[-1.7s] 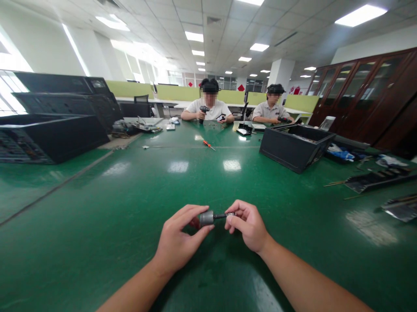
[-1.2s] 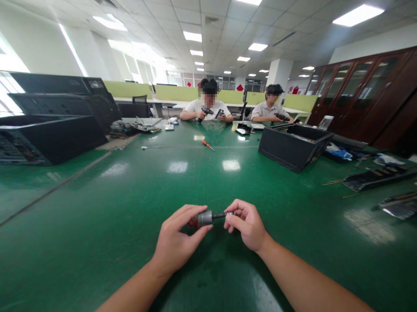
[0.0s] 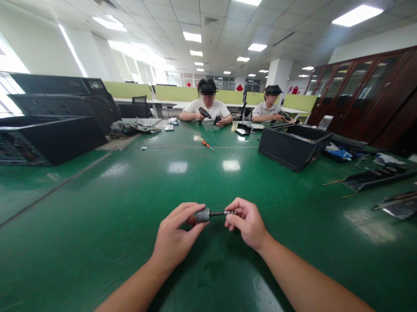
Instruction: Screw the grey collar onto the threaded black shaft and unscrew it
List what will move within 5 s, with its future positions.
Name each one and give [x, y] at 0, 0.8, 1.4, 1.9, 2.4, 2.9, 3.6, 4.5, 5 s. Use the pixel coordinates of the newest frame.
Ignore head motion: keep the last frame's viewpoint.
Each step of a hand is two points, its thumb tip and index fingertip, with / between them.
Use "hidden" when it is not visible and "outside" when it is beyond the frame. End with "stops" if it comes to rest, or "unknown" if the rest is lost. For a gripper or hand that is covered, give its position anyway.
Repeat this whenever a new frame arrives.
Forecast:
grey cylinder with threaded black shaft: [203, 216] [202, 215] [202, 214] [199, 211] [165, 205] hidden hidden hidden hidden
stack of small metal nuts: [230, 212] [232, 212] [233, 210] [254, 202] [243, 205] hidden hidden hidden hidden
left hand: [205, 220]/[206, 208] [203, 219]/[205, 209] [203, 218]/[204, 208] [203, 217]/[200, 206] [161, 203]/[170, 204] unknown
right hand: [226, 217]/[227, 213] [226, 216]/[228, 212] [228, 214]/[229, 210] [254, 189]/[250, 197] [241, 199]/[238, 202] [231, 205]/[228, 196] [213, 233]/[213, 194] stops

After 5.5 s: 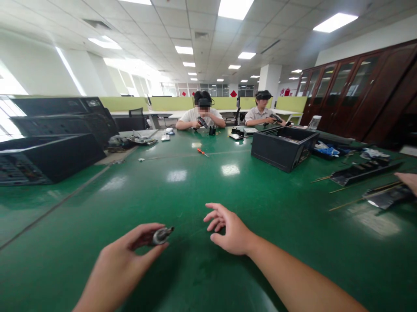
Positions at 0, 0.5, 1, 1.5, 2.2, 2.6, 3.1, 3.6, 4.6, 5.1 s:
grey cylinder with threaded black shaft: [161, 236] [198, 229] [201, 233] stops
left hand: [180, 240]/[175, 225] [200, 234]/[202, 223] [203, 236]/[204, 229] stops
right hand: [211, 237]/[205, 206] [212, 236]/[205, 221] [211, 237]/[209, 233] [210, 236]/[210, 234] stops

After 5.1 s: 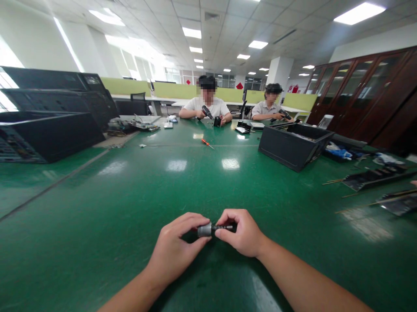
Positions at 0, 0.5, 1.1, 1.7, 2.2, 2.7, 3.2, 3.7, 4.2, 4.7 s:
stack of small metal nuts: [221, 227] [221, 226] [222, 226] [222, 225] [223, 224] [223, 223] [224, 223] [225, 222] stops
right hand: [217, 233]/[218, 232] [217, 232]/[219, 232] [217, 232]/[220, 232] [217, 232]/[220, 231] [218, 231]/[221, 230] [219, 229]/[221, 229] [218, 229]/[223, 228] [219, 228]/[223, 227] stops

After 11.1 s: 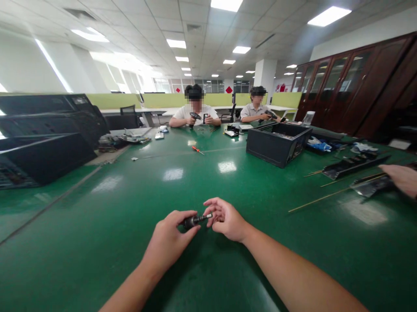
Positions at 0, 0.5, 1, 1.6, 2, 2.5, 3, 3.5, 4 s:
grey cylinder with threaded black shaft: [192, 222] [194, 227] [194, 229] stops
left hand: [197, 227]/[196, 216] [199, 232]/[199, 218] [200, 233]/[199, 225] stops
right hand: [212, 228]/[205, 208] [205, 238]/[199, 221] [206, 234]/[202, 226] [205, 234]/[203, 231] stops

